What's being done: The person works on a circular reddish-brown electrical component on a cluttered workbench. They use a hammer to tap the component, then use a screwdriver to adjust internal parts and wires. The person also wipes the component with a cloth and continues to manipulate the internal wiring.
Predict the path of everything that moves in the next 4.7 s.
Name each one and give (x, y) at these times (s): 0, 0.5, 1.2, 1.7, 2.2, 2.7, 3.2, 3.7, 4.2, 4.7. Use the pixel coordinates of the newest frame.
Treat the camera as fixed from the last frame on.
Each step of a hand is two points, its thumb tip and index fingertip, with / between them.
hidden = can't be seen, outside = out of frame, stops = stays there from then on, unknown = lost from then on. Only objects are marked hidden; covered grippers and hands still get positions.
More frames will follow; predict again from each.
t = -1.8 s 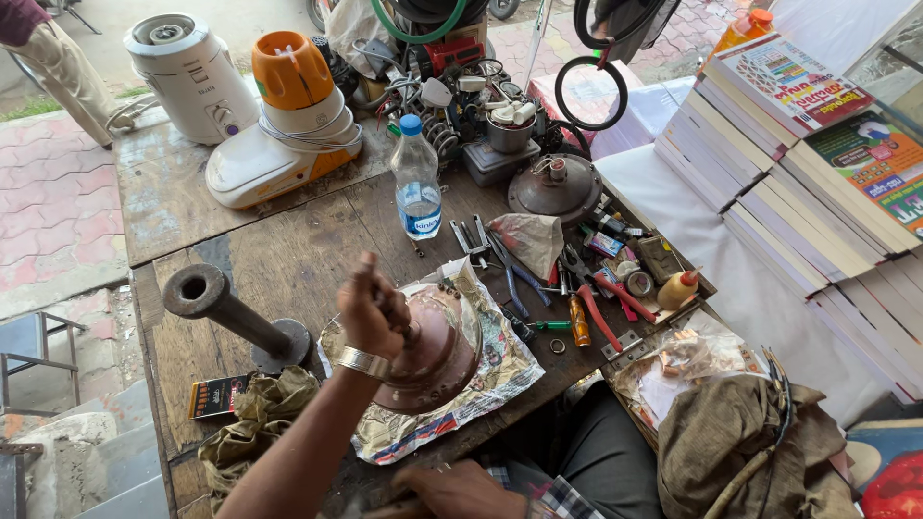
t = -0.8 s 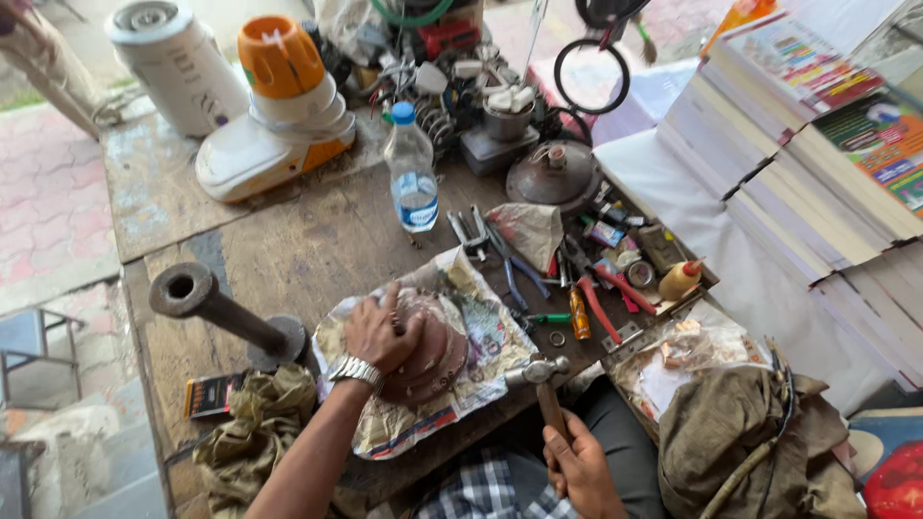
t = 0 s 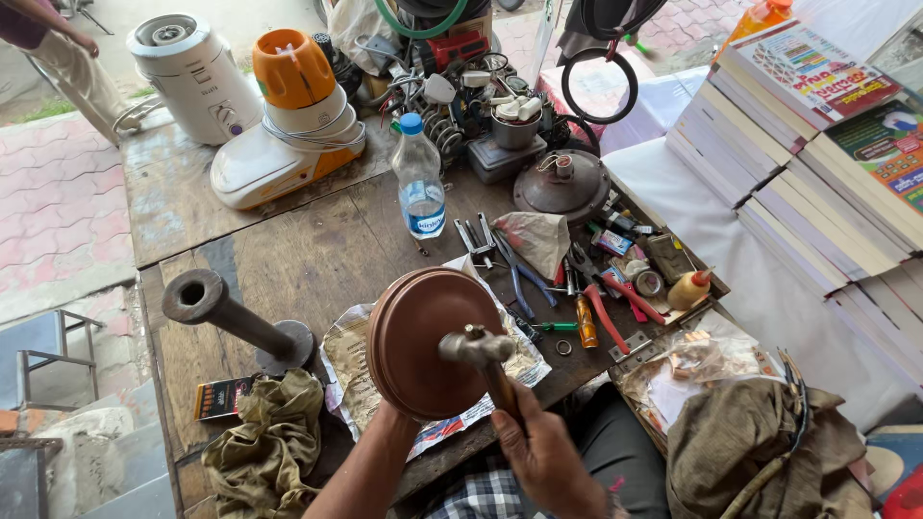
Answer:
round reddish-brown fan motor: (434, 343) (430, 352) (423, 347) (428, 352) (426, 356) (460, 348) (456, 349) stops
wooden-handled hammer: (496, 382) (550, 381) (540, 391) (492, 385) (543, 399) (488, 466) (438, 432) (440, 428) stops
small khaki wiping rag: (270, 440) (270, 440) (270, 440) (270, 440) (270, 440) (270, 440) (275, 442) (452, 433) (415, 456) (311, 454)
left hand: (429, 333)/(461, 319) (426, 340)/(458, 325) (427, 336)/(460, 321) (424, 343)/(460, 327) (394, 321)/(404, 310) (472, 349)/(442, 286) (294, 490)/(290, 434) (451, 464)/(442, 423) (405, 503)/(397, 460) (406, 328)/(395, 316)
right hand: (501, 419)/(498, 383) (542, 408)/(534, 371) (535, 416)/(531, 383) (496, 430)/(497, 401) (541, 430)/(533, 414) (508, 510)/(495, 469) (454, 485)/(444, 443) (447, 432)/(429, 440) (422, 487)/(424, 466) (446, 341)/(440, 316)

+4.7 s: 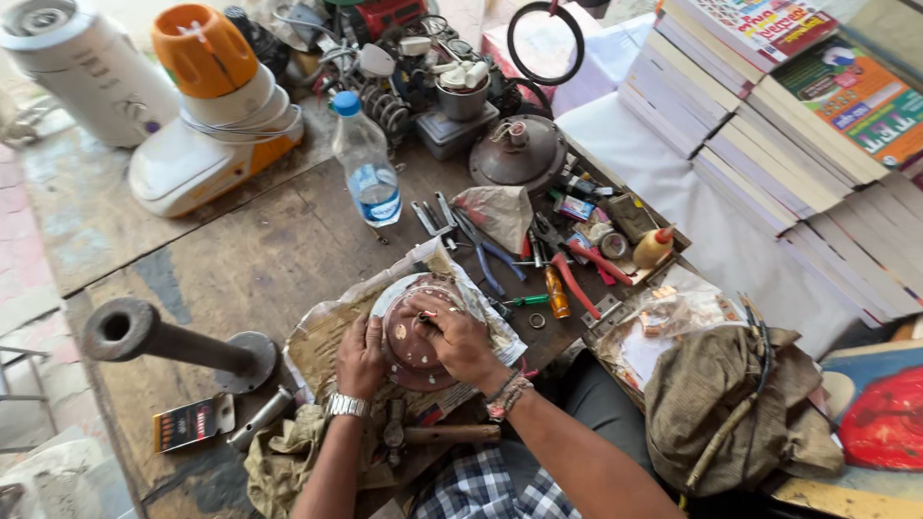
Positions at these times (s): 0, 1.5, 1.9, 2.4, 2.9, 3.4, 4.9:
round reddish-brown fan motor: (424, 334) (435, 335) (438, 338) (440, 337) (442, 340) (444, 338) (446, 348)
black-handled screwdriver: (498, 306) (503, 312) (539, 295) (506, 266) (534, 294) (521, 300) (519, 282)
left hand: (376, 317)/(364, 306) (383, 317)/(377, 305) (386, 321)/(378, 309) (388, 321)/(382, 299) (386, 330)/(380, 322) (388, 328)/(383, 315) (386, 337)/(384, 310)
right hand: (419, 327)/(409, 302) (499, 323)/(508, 301) (559, 311)/(565, 285) (501, 283)/(524, 241) (521, 313)/(567, 274) (506, 311)/(544, 280) (562, 258)/(541, 259)

